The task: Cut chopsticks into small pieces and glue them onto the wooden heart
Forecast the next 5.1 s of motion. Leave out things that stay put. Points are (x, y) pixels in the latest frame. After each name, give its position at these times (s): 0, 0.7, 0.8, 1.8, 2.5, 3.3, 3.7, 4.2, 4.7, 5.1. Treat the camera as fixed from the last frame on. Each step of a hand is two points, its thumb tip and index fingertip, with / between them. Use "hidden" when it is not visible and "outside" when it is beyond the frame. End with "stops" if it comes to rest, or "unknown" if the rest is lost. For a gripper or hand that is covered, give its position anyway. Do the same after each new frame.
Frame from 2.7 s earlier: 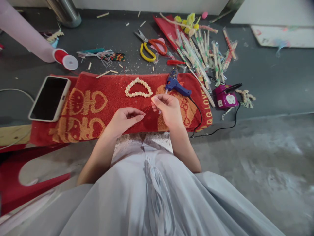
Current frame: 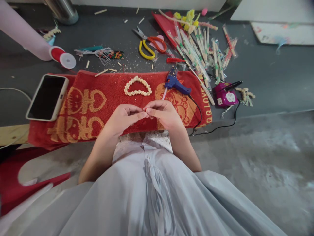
thin red ribbon piece: (147, 113) (143, 112) (143, 112) (147, 108) (146, 108) (143, 103) (145, 101) (143, 106) stops
left hand: (151, 115)/(147, 117) (141, 112)/(138, 115) (139, 112)/(136, 115) (145, 103)/(144, 106) (140, 110)/(143, 111) (139, 105)/(138, 103) (141, 103)/(142, 102) (145, 102)/(138, 111) (146, 107)/(141, 109) (146, 107)/(144, 108)
right hand: (144, 110)/(144, 111) (146, 111)/(148, 110) (144, 113)/(147, 110) (143, 113)/(146, 113) (145, 109)/(146, 110) (140, 103)/(144, 106) (143, 98)/(148, 103) (142, 104)/(144, 105) (147, 105)/(144, 108) (145, 105)/(143, 105)

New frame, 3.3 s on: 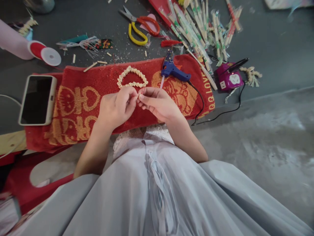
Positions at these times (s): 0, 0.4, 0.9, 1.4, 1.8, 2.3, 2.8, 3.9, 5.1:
thin red ribbon piece: (138, 96) (140, 93) (138, 99) (138, 100) (139, 98) (145, 101) (146, 104) (145, 100) (145, 100)
left hand: (134, 98)/(133, 97) (136, 96)/(138, 95) (140, 95)/(133, 105) (141, 100)/(136, 103) (141, 100)/(139, 101) (143, 102)/(144, 102) (146, 107)/(148, 103) (147, 103)/(145, 102) (148, 102)/(145, 103)
right hand: (134, 95)/(140, 99) (138, 89)/(144, 95) (136, 96)/(139, 98) (142, 97)/(140, 101) (141, 98)/(139, 98) (151, 102)/(145, 99) (153, 106)/(145, 104) (151, 100)/(146, 100) (148, 99)/(146, 101)

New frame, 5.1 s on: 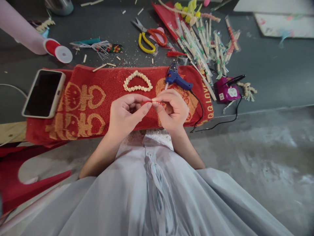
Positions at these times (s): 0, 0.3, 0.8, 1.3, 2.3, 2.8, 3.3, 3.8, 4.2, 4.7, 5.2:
left hand: (155, 104)/(151, 105) (152, 106)/(150, 104) (149, 103)/(148, 105) (148, 103)/(147, 106) (150, 103)/(147, 104) (147, 100)/(146, 103) (145, 101)/(145, 99) (149, 105)/(146, 90) (150, 109)/(151, 104) (145, 104)/(146, 106) (148, 109)/(148, 98)
right hand: (155, 102)/(152, 103) (155, 102)/(153, 104) (156, 101)/(154, 103) (150, 104)/(149, 98) (149, 101)/(148, 104) (150, 101)/(151, 104) (153, 98)/(151, 101) (150, 98)/(149, 102) (146, 102)/(148, 106) (147, 102)/(149, 107) (148, 100)/(150, 105)

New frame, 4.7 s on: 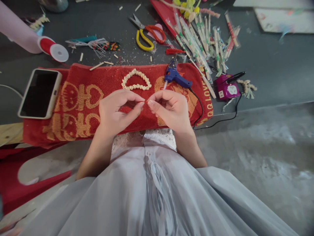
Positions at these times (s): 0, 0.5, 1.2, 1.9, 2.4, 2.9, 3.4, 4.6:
thin red ribbon piece: (146, 102) (147, 101) (149, 100) (152, 97) (149, 98) (150, 98) (148, 98) (146, 102)
left hand: (143, 104)/(144, 105) (146, 108)/(146, 97) (145, 102)/(147, 104) (144, 101)/(145, 101) (139, 101)/(140, 105) (145, 103)/(146, 100) (141, 103)/(143, 103) (137, 107)/(136, 109)
right hand: (145, 101)/(147, 106) (146, 99)/(148, 104) (150, 95)/(151, 103) (157, 90)/(158, 99) (154, 90)/(156, 99) (150, 92)/(154, 99) (153, 93)/(154, 99) (152, 98)/(153, 103)

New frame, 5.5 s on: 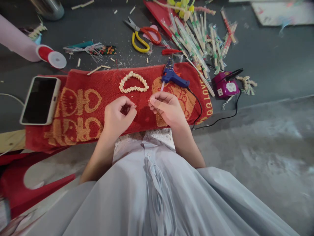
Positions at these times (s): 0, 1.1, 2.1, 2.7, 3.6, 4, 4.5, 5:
thin red ribbon piece: (142, 104) (141, 103) (135, 100) (135, 103) (137, 104) stops
right hand: (149, 99)/(151, 102) (153, 104)/(155, 107) (132, 93)/(136, 100) (132, 100)/(135, 105) (138, 97)/(143, 103) (138, 100)/(143, 105) (141, 106)/(144, 109) (142, 107)/(144, 111)

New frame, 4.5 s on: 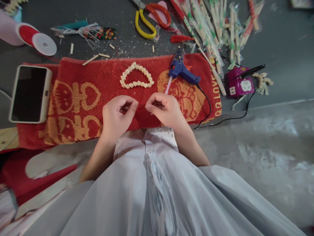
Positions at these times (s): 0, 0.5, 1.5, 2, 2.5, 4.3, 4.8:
blue hot glue gun: (179, 69) (179, 69) (179, 69) (179, 69) (179, 69) (217, 41) (187, 60)
thin red ribbon piece: (142, 105) (141, 106) (144, 105) (145, 105) (147, 107) (145, 104) (139, 97)
left hand: (135, 103)/(136, 106) (134, 102)/(136, 108) (141, 110)/(141, 114) (139, 114)/(137, 116) (142, 115)/(141, 116) (144, 103)/(143, 106) (138, 99)/(138, 102)
right hand: (145, 106)/(148, 110) (146, 108)/(149, 112) (146, 98)/(149, 104) (149, 95)/(153, 101) (151, 100)/(153, 104) (211, 52)/(202, 57) (178, 71)/(176, 84)

